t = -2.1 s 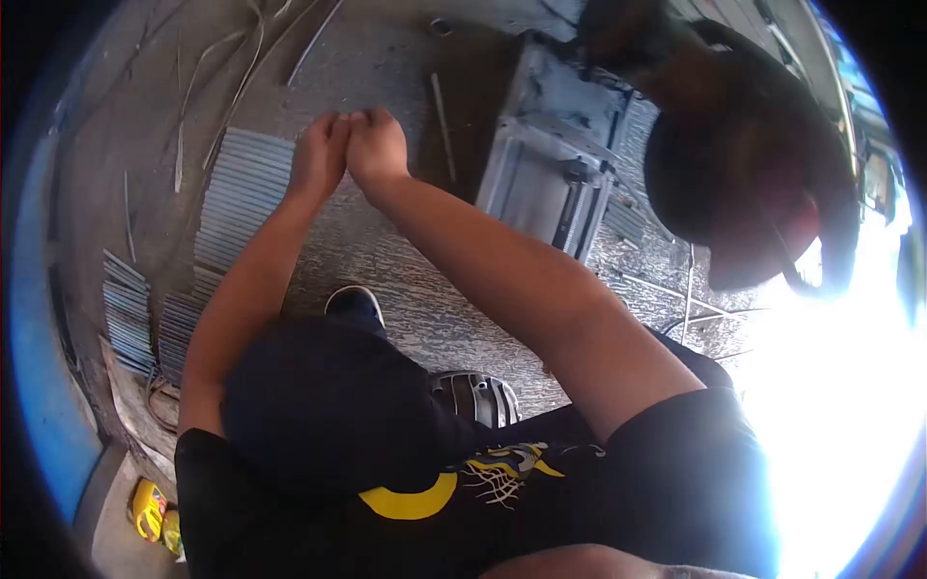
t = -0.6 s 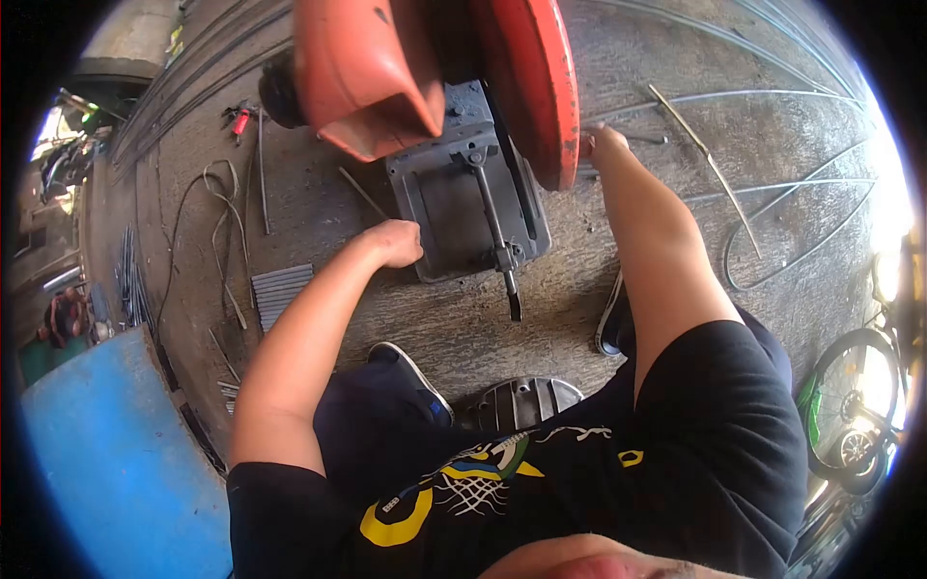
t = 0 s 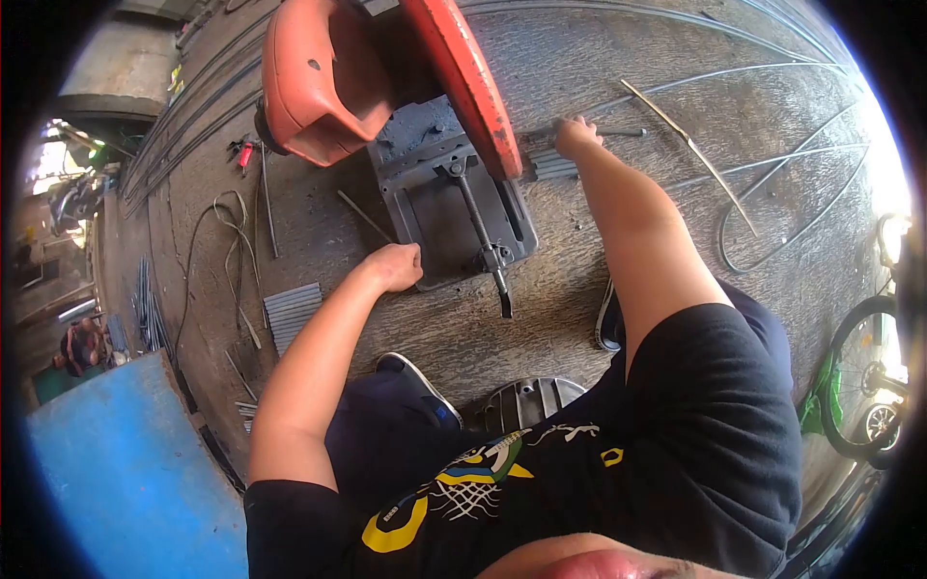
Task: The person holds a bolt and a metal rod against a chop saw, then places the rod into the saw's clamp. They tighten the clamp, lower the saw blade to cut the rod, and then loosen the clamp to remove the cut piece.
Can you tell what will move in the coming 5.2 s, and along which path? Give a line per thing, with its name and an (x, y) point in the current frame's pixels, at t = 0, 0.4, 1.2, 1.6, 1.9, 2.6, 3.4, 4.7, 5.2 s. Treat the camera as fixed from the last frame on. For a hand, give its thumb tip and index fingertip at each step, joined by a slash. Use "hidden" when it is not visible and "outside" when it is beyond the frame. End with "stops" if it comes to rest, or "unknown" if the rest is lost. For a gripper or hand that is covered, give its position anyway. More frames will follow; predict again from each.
short smooth metal rod: (366, 217) (366, 217) (366, 217) (366, 217) (366, 217) (360, 214) (372, 249) (393, 204) (374, 268)
long ribbed steel rod: (594, 133) (600, 158) (526, 212) (468, 212) (447, 201) (436, 209) (421, 216) (438, 231) (226, 277)
steel hex nut: (642, 132) (647, 160) hidden hidden hidden hidden hidden (541, 210) (359, 436)
left hand: (416, 267)/(413, 263) (404, 263)/(401, 259) (421, 273)/(427, 275) (419, 262)/(416, 264) (435, 266)/(425, 263) (384, 230)/(372, 235) (394, 251)/(389, 241) (375, 208)/(390, 202) (340, 249)/(357, 239)
right hand: (562, 139)/(559, 126) (570, 135)/(569, 130) (527, 230)/(527, 219) (476, 229)/(474, 214) (459, 216)/(456, 204) (444, 221)/(443, 211) (430, 223)/(433, 212) (440, 233)/(436, 228) (232, 239)/(237, 247)

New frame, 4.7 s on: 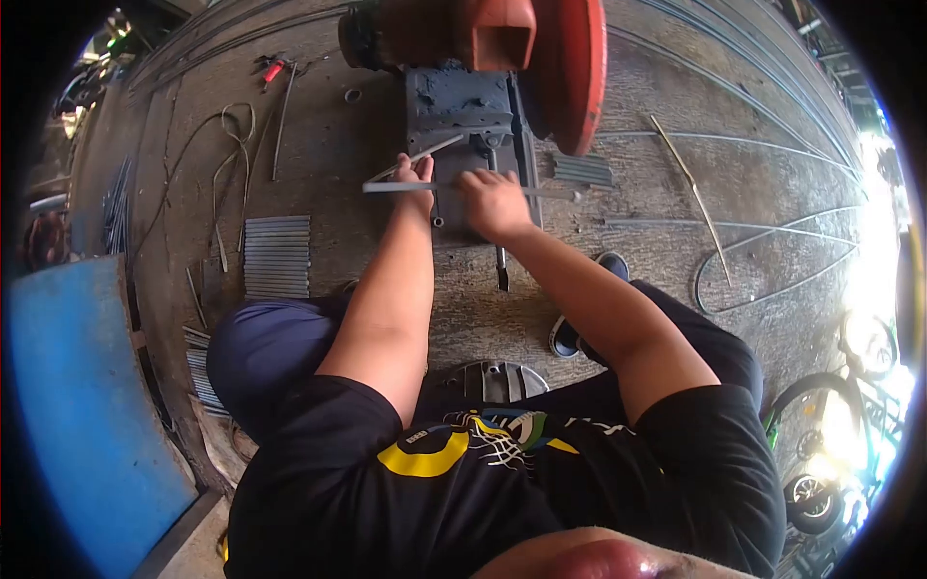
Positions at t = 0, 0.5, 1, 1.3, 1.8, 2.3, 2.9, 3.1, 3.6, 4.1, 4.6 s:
short smooth metal rod: (414, 158) (402, 213) (324, 147) outside (378, 13) (269, 53) (308, 51) (283, 47) (297, 94) (261, 108) (292, 109)
long ribbed steel rod: (471, 188) (421, 74) (747, 42) (775, 52) (682, 2) outside (671, 12) outside (677, 31) (665, 21) (672, 14)
steel hex nut: (575, 197) (448, 272) hidden hidden hidden outside outside outside (435, 33) (390, 20) hidden
left hand: (397, 156)/(412, 155) (384, 171)/(402, 167) (512, 100)/(511, 65) outside outside outside (440, 21)/(414, 14) (415, 0)/outside (470, 90)/outside (442, 60)/outside (437, 67)/(361, 42)
right hand: (470, 191)/(467, 185) (426, 62)/(401, 79) unknown

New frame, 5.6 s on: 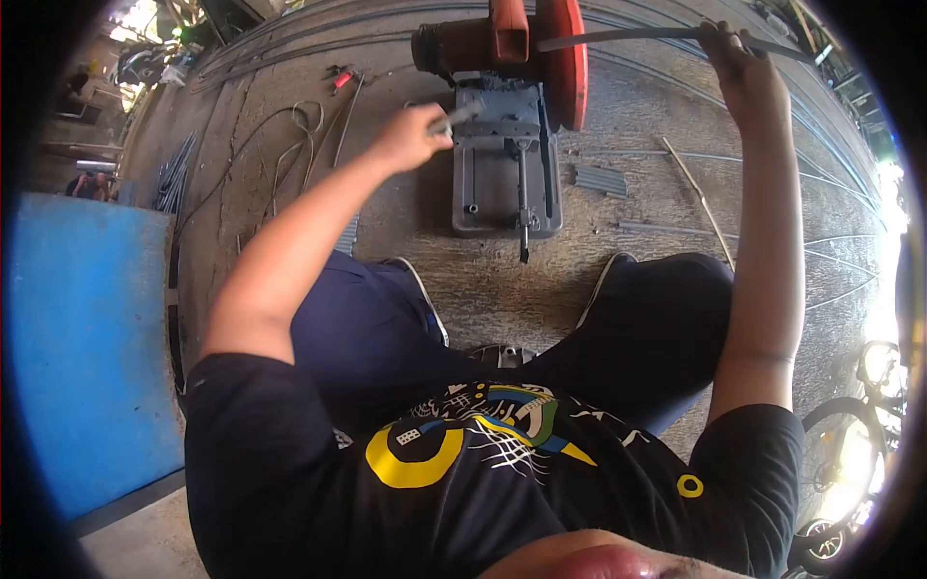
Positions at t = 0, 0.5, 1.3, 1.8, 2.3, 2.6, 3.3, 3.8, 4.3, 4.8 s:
short smooth metal rod: (446, 122) (469, 185) (411, 174) (467, 95) (500, 105) (514, 110) stops
long ribbed steel rod: (684, 33) (698, 67) (654, 45) (598, 29) (590, 95) (598, 103) (578, 102) (568, 102) stops
left hand: (449, 142)/(441, 128) (473, 200)/(462, 194) (392, 146)/(407, 152) (407, 72)/(442, 38) (455, 85)/(478, 67) (474, 87)/(499, 72) (478, 89)/(506, 72) (479, 91)/(503, 73) (480, 90)/(507, 72) (479, 92)/(514, 70)
right hand: (733, 45)/(736, 29) (740, 75)/(742, 66) (709, 53)/(710, 46) (680, 51)/(672, 47) (648, 102)/(640, 100) (654, 109)/(650, 105) (636, 103)/(625, 104) (624, 103)/(613, 105) stops

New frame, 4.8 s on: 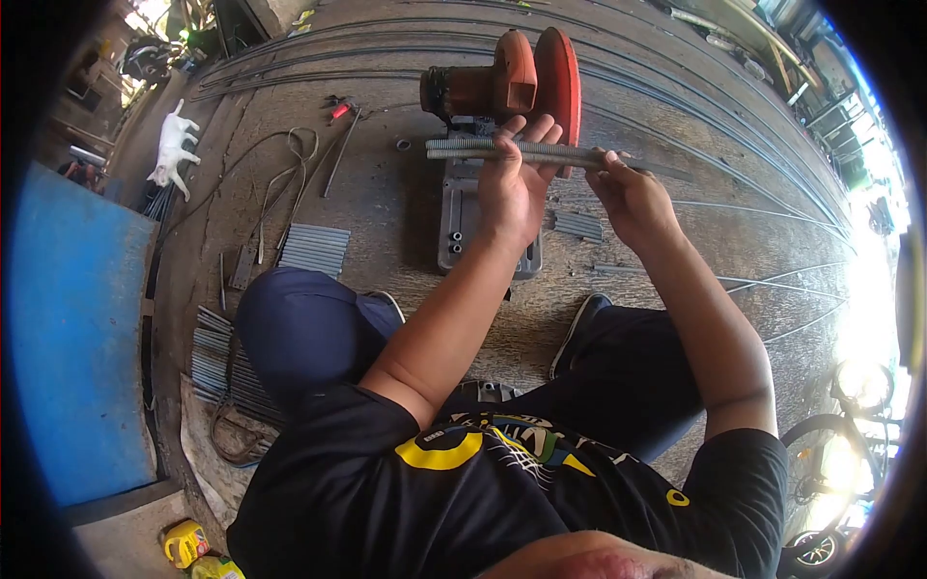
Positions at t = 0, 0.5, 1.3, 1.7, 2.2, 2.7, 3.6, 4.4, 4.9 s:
short smooth metal rod: (517, 155) (517, 153) (518, 164) (508, 184) (489, 212) (485, 181) stops
long ribbed steel rod: (565, 151) (563, 148) (563, 155) (556, 177) (525, 213) (515, 179) (501, 180) stops
left hand: (496, 137)/(524, 120) (497, 136)/(524, 113) (497, 143)/(518, 141) (494, 166)/(505, 164) (474, 201)/(476, 203) (471, 173)/(468, 173) (472, 178)/(470, 182) (446, 186)/(433, 186) (452, 176)/(444, 172)
right hand: (611, 155)/(600, 157) (617, 151)/(601, 152) (603, 155)/(597, 159) (587, 176)/(587, 176) (545, 212)/(548, 215) (528, 186)/(530, 183) (533, 172)/(545, 161) (547, 174)/(553, 171) (547, 173)/(551, 171)

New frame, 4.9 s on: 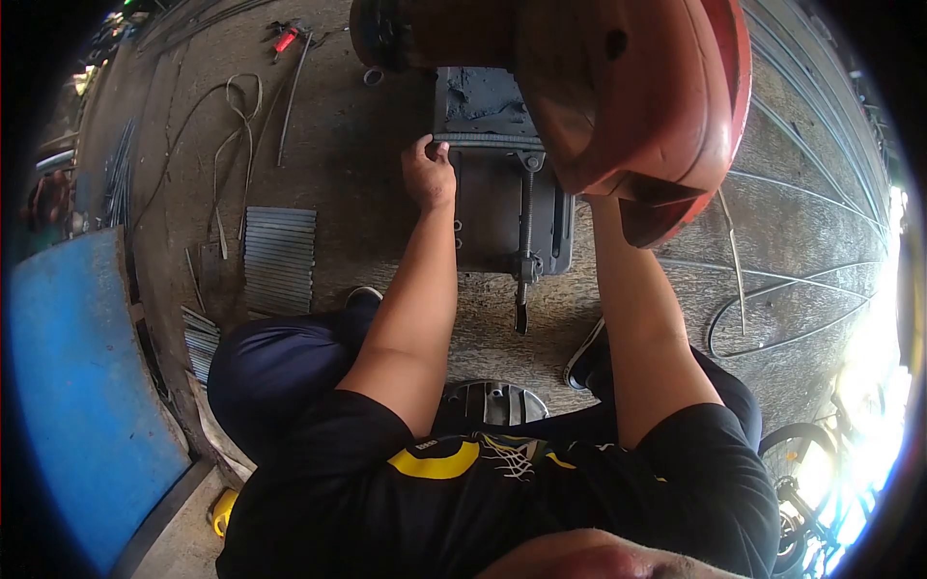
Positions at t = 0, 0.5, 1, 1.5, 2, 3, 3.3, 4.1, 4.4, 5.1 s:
red chop saw: (565, 90) (565, 90) (565, 90) (565, 90) (565, 90) (526, 165) (528, 158) (525, 163) (531, 150) (531, 150)
left hand: (443, 140)/(431, 134) (443, 141)/(431, 138) (443, 140)/(431, 138) (445, 139)/(428, 131) (450, 156)/(445, 137) (426, 232)/(417, 209) (420, 233)/(413, 211) (430, 223)/(425, 203) (466, 205)/(467, 184) (476, 158)/(486, 148)
right hand: (591, 132)/(596, 126) (598, 137)/(598, 135) (600, 140)/(597, 140) (600, 139)/(593, 141) (650, 144)/(637, 153) (629, 237)/(687, 203) (618, 241)/(671, 216) (603, 254)/(651, 237) (710, 208)/(705, 188) (578, 101)/(575, 105)

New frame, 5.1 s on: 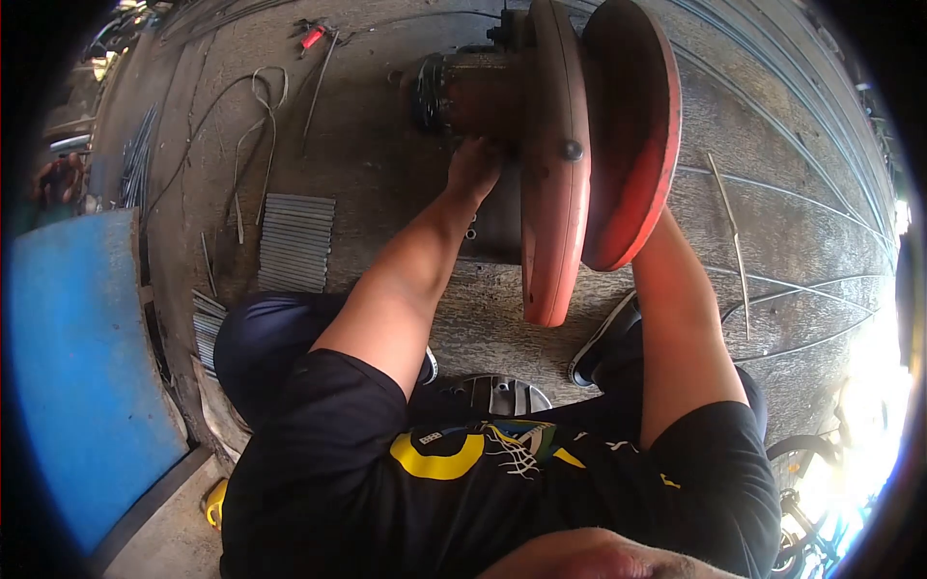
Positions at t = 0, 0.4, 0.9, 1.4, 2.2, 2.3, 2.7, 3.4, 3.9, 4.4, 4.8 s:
left hand: (492, 153)/(502, 145) (494, 149)/(500, 146) (506, 140)/(503, 133) (497, 153)/(491, 151) (493, 138)/(500, 136) (491, 136)/(497, 135) (499, 135)/(506, 131) (497, 148)/(501, 144) (495, 144)/(497, 145) (478, 148)/(485, 140) (442, 165)/(449, 154)
right hand: (589, 105)/(586, 109) (603, 122)/(599, 123) (621, 149)/(620, 152) (655, 98)/(653, 101) (662, 101)/(668, 61) (664, 108)/(669, 68) (666, 109)/(662, 87) (659, 94)/(664, 75) (667, 98)/(668, 82) stops

